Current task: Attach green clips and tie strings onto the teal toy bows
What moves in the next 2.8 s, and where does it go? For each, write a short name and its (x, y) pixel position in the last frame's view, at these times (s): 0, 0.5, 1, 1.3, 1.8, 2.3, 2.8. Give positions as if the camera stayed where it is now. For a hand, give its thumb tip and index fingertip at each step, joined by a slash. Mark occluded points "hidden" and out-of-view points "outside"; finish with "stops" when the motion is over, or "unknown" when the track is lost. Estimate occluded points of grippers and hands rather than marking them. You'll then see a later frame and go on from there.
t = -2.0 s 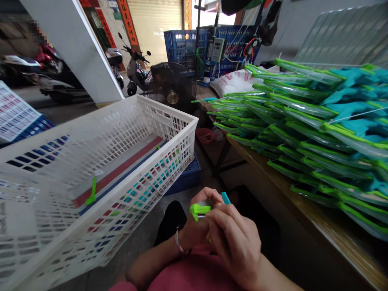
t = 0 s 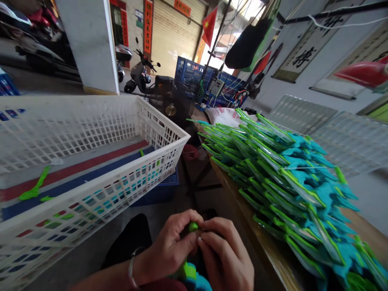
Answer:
white string: (201, 230) (204, 228) (202, 226) (204, 225) (202, 225) (214, 243) (214, 242)
left hand: (204, 230)/(203, 235) (205, 228)/(203, 235) (204, 226)/(197, 236) (204, 223)/(199, 230) stops
right hand: (207, 240)/(201, 240) (207, 228)/(209, 238) (210, 232)/(203, 232) (209, 229)/(208, 230) (209, 228)/(203, 227) (210, 227)/(205, 230) (208, 231)/(207, 221)

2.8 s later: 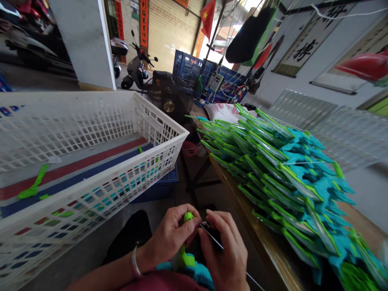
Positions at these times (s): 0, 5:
teal and green toy bow: (196, 272) (213, 181)
left hand: (201, 217)/(198, 225) (221, 187)/(215, 193)
right hand: (207, 226)/(205, 217) (262, 229)/(262, 224)

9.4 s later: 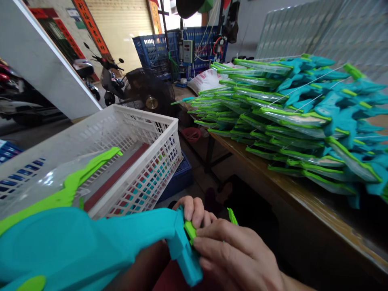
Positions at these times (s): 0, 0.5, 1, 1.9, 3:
teal and green toy bow: (173, 230) (177, 230) (191, 201) (222, 202) (236, 238)
small green clip: (190, 232) hidden hidden (217, 217) hidden
left hand: (184, 216)/(186, 219) (186, 208)/(190, 215) (192, 205)/(193, 196) (217, 213)/(213, 201) (186, 203)/(201, 190)

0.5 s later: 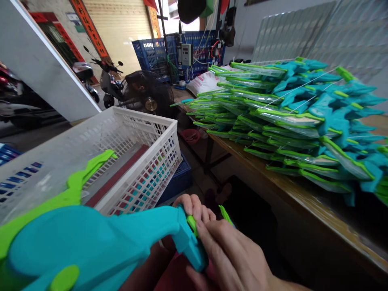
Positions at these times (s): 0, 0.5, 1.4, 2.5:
teal and green toy bow: (177, 228) (190, 200) (221, 201) (234, 233)
left hand: (185, 206)/(189, 214) (191, 204)/(192, 196) (216, 212)/(212, 201) (186, 201)/(200, 188)

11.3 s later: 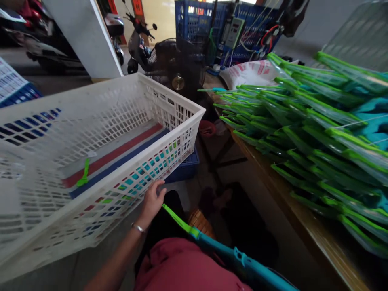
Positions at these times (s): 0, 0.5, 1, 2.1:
teal and green toy bow: (241, 259) (256, 261) (257, 263) (211, 224)
left hand: (168, 190)/(165, 184) (176, 194)/(178, 195) (218, 209)/(214, 210) (218, 233)/(218, 234)

